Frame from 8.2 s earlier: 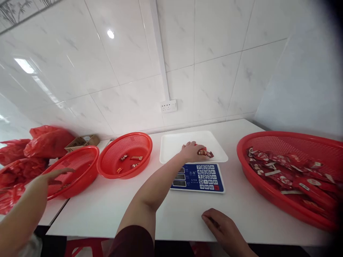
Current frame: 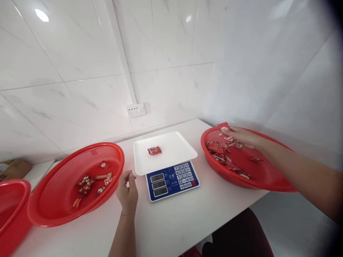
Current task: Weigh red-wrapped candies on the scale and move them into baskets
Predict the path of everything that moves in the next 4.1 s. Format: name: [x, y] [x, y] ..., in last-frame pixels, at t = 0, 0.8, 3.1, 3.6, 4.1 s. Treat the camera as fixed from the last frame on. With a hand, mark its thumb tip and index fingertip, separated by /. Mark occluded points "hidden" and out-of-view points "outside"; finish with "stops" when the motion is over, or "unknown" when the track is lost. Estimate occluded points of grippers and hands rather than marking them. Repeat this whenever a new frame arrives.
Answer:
red candy packet with round white logo: [223, 128] [164, 155] stops
right hand: [220, 130]/[220, 133] [163, 143]/[167, 143] [235, 142]/[234, 142] unknown

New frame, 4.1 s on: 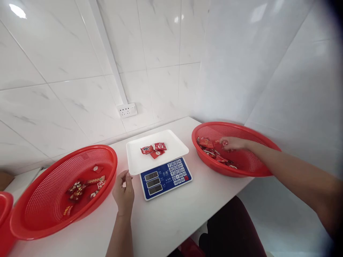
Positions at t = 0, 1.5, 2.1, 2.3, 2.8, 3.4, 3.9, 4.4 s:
red candy packet with white dots: [225, 143] [157, 147] [154, 150] stops
right hand: [220, 144]/[221, 143] [156, 144]/[153, 139] [158, 150]/[156, 146] [161, 159]/[158, 156] [164, 159]/[159, 156] [170, 165]/[166, 164] [158, 163]/[154, 160] [180, 164]/[177, 161]

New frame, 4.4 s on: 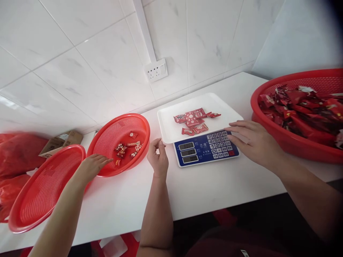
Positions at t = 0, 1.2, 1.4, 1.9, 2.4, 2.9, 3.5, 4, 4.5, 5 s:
red candy packet with black lettering: [180, 119] [180, 119] [180, 119] [180, 119] [180, 114] [180, 111] [147, 133] [118, 154] [118, 154] hidden
red and white square candy packet: [199, 113] [199, 113] [199, 113] [199, 113] [199, 113] [199, 113] [199, 113] [200, 116] [199, 111] [134, 108]
oblong red candy packet: [199, 128] [199, 128] [199, 128] [199, 128] [199, 128] [199, 128] [199, 128] [200, 119] hidden hidden
left hand: [162, 141]/[162, 139] [160, 142]/[161, 139] [160, 142]/[161, 140] [161, 140]/[158, 136] [202, 125]/[193, 112] [186, 110]/[183, 104] [147, 123]/[136, 117] [210, 122]/[201, 107] [203, 114]/[196, 109] [138, 112]/[133, 107]
right hand: [229, 135]/[223, 130] [289, 91]/[286, 80] [262, 125]/[253, 116] [238, 153]/[241, 145] [240, 150]/[244, 137] [239, 150]/[241, 139] [241, 150]/[241, 138] [240, 150]/[240, 140] stops

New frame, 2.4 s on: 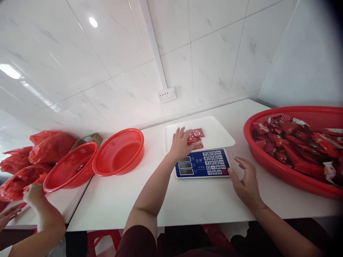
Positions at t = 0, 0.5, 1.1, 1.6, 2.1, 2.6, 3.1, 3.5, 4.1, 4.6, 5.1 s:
red candy packet with black lettering: [181, 131] [182, 128] [153, 144] [128, 157] [128, 157] hidden hidden hidden hidden hidden hidden
red and white square candy packet: [198, 133] [198, 133] [198, 133] [198, 135] [198, 130] [145, 123] hidden hidden hidden hidden hidden
red candy packet with white dots: [191, 136] hidden hidden hidden hidden hidden hidden [124, 156] stops
oblong red candy packet: [198, 145] [198, 145] [198, 145] [199, 137] hidden hidden hidden hidden hidden hidden hidden
left hand: [198, 143]/[192, 131] [187, 129]/[185, 123] [154, 136]/[146, 129] [206, 141]/[200, 127] [201, 133]/[196, 129] [148, 127]/[145, 122] [146, 143]/[141, 139] [167, 140]/[159, 131] [147, 135]/[144, 128] [145, 134]/[144, 129] [157, 134]/[157, 130]
right hand: [229, 168]/[233, 158] [228, 168]/[231, 159] [230, 169]/[232, 159] [229, 169]/[230, 160] [230, 169]/[229, 162] [230, 169]/[230, 161] [228, 169]/[227, 162] [269, 145]/[266, 134] unknown

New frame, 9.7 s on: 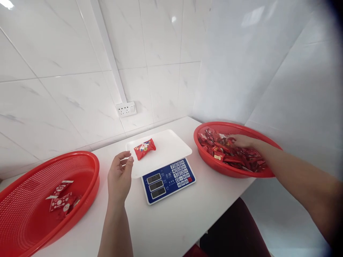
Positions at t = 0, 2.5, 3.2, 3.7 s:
left hand: [132, 156]/[130, 153] [110, 159]/[112, 156] stops
right hand: [229, 141]/[227, 139] [193, 133]/[192, 132] [209, 152]/[205, 149] [212, 160]/[209, 155]

